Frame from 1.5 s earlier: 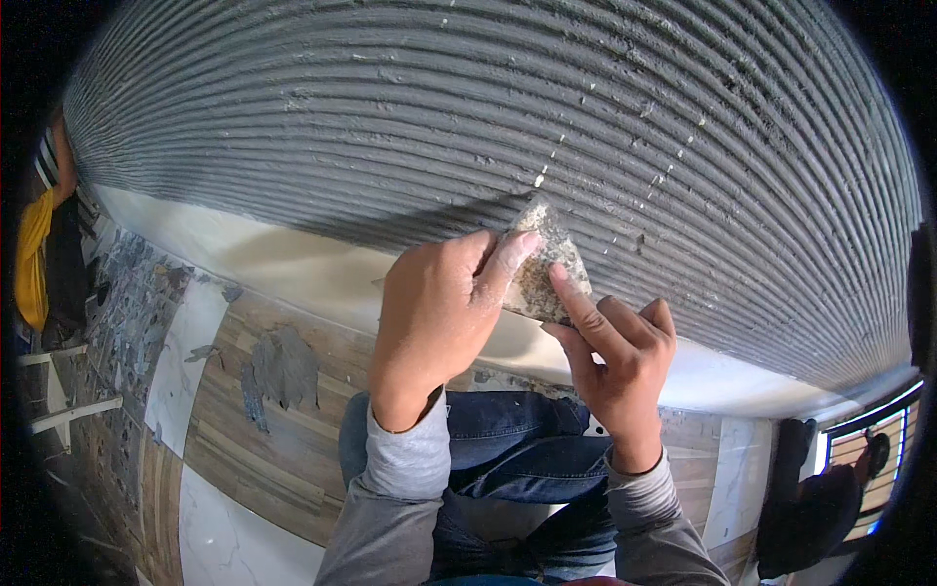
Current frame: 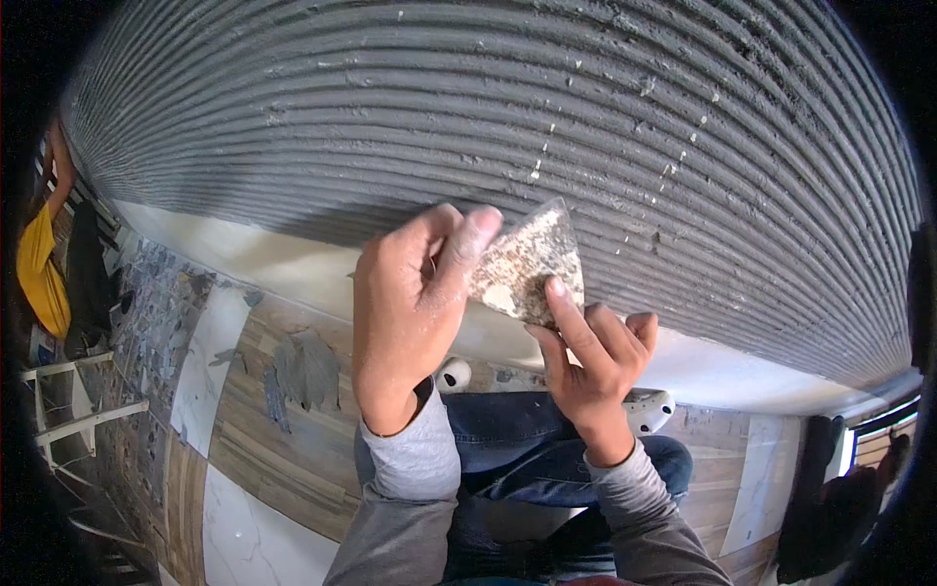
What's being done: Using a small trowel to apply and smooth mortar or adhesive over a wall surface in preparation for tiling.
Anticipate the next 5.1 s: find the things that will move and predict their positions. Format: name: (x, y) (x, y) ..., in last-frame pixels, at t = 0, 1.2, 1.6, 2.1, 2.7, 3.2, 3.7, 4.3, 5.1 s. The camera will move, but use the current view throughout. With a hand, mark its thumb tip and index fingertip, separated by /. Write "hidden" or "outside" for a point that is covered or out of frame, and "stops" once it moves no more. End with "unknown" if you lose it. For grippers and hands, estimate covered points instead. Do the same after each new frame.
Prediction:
stained metal putty knife: (530, 271) (540, 327) (515, 294) (502, 267) (502, 254) (507, 261) (505, 264) (489, 263) (529, 267)
left hand: (486, 214)/(463, 256) (494, 184)/(487, 177) (493, 277)/(479, 287) (492, 243)/(471, 276) (481, 221)/(469, 263) (491, 234)/(466, 264) (484, 229)/(447, 265) (471, 225)/(431, 266) (503, 232)/(465, 267)
right hand: (526, 329)/(543, 280) (549, 380)/(571, 333) (530, 356)/(544, 301) (513, 350)/(533, 276) (505, 333)/(523, 258) (503, 335)/(528, 265) (488, 336)/(521, 271) (478, 336)/(510, 271) (505, 340)/(540, 278)

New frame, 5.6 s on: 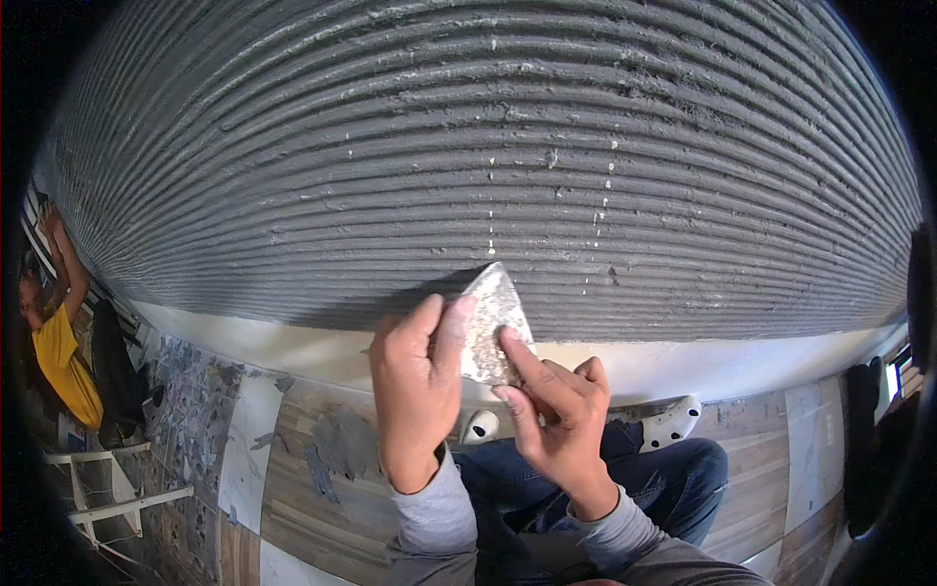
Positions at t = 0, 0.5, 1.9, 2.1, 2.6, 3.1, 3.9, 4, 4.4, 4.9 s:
stained metal putty knife: (489, 325) (492, 327) (524, 317) (536, 319) (557, 314) (500, 303) (498, 292) (456, 317) (530, 337) (523, 368)
left hand: (467, 299)/(446, 333) (470, 302)/(457, 326) (495, 297)/(486, 326) (513, 305)/(511, 330) (532, 320)/(535, 317) (477, 290)/(496, 340) (468, 318)/(463, 290) (413, 300)/(412, 295) (403, 259)/(385, 262) (434, 275)/(438, 284)
right hand: (503, 391)/(512, 331) (507, 389)/(514, 329) (545, 372)/(536, 320) (576, 372)/(553, 321) (607, 362)/(568, 316) (559, 337)/(518, 302) (565, 342)/(523, 318) (539, 354)/(493, 322) (563, 394)/(574, 343) (545, 418)/(547, 360)

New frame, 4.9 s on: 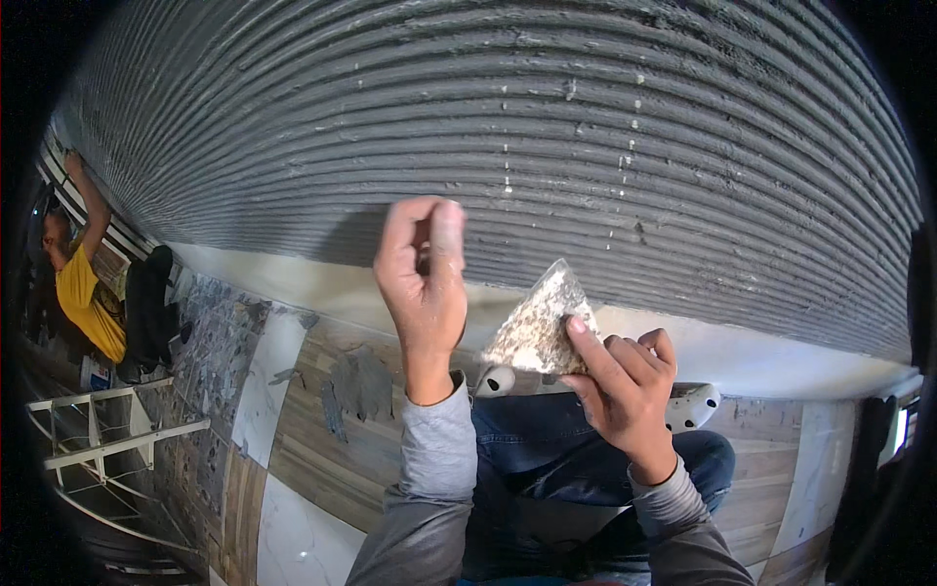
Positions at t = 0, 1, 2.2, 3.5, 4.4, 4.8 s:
stained metal putty knife: (543, 324) (519, 254) (537, 255) (565, 246) (603, 234) (560, 240)
left hand: (458, 214)/(462, 224) (537, 241)/(503, 266) (536, 249)/(524, 257) (563, 248)/(558, 244) (582, 251)/(581, 237) (547, 259)/(544, 234)
right hand: (559, 380)/(568, 318) (532, 329)/(543, 258) (562, 331)/(543, 272) (628, 303)/(607, 237) (645, 291)/(684, 254) (614, 288)/(650, 252)

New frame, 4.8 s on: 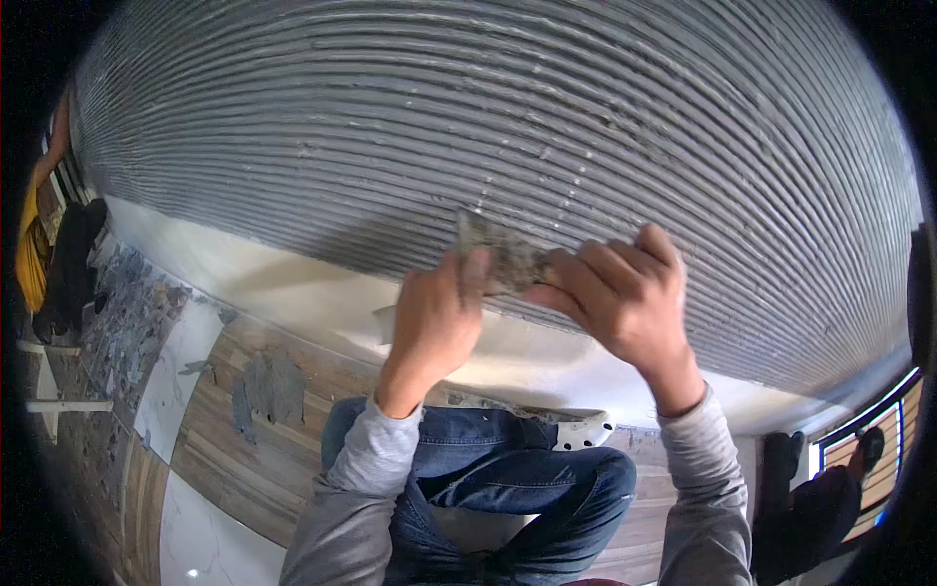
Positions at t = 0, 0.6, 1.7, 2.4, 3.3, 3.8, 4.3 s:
stained metal putty knife: (495, 258) (519, 264) (536, 263) (477, 253) (377, 278) (497, 330) (541, 339)
left hand: (479, 275)/(478, 256) (502, 261)/(483, 285) (510, 272)/(499, 274) (463, 249)/(464, 268) (353, 256)/(368, 270) (473, 277)/(473, 307) (545, 328)/(531, 315)
right hand: (535, 294)/(566, 268) (548, 314)/(580, 289) (560, 312)/(594, 289) (522, 299)/(554, 275) (431, 327)/(460, 305) (499, 373)/(510, 351) (528, 367)/(515, 353)

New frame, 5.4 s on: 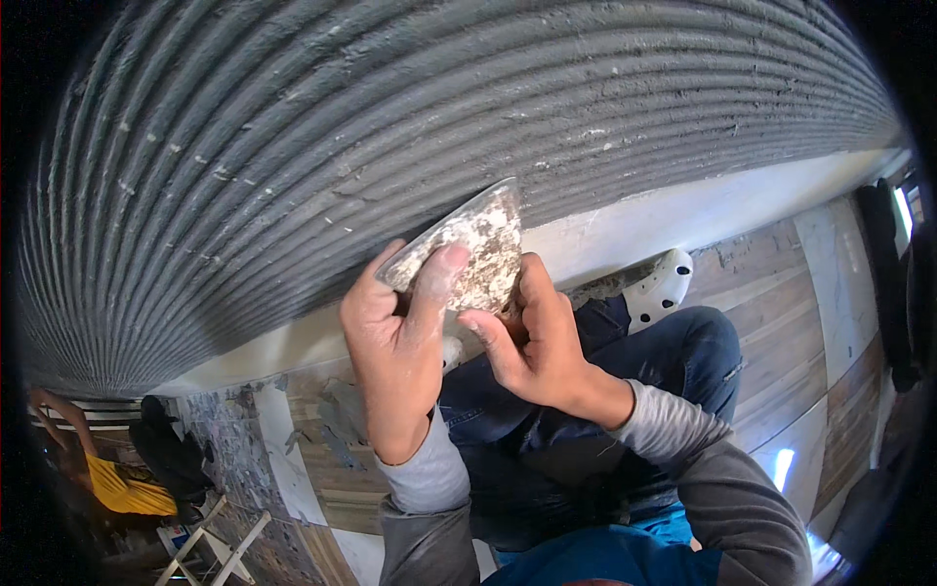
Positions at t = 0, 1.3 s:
stained metal putty knife: (468, 255) (434, 272)
left hand: (456, 245)/(455, 250) (426, 239)/(433, 248)
right hand: (455, 319)/(491, 284) (439, 339)/(471, 299)

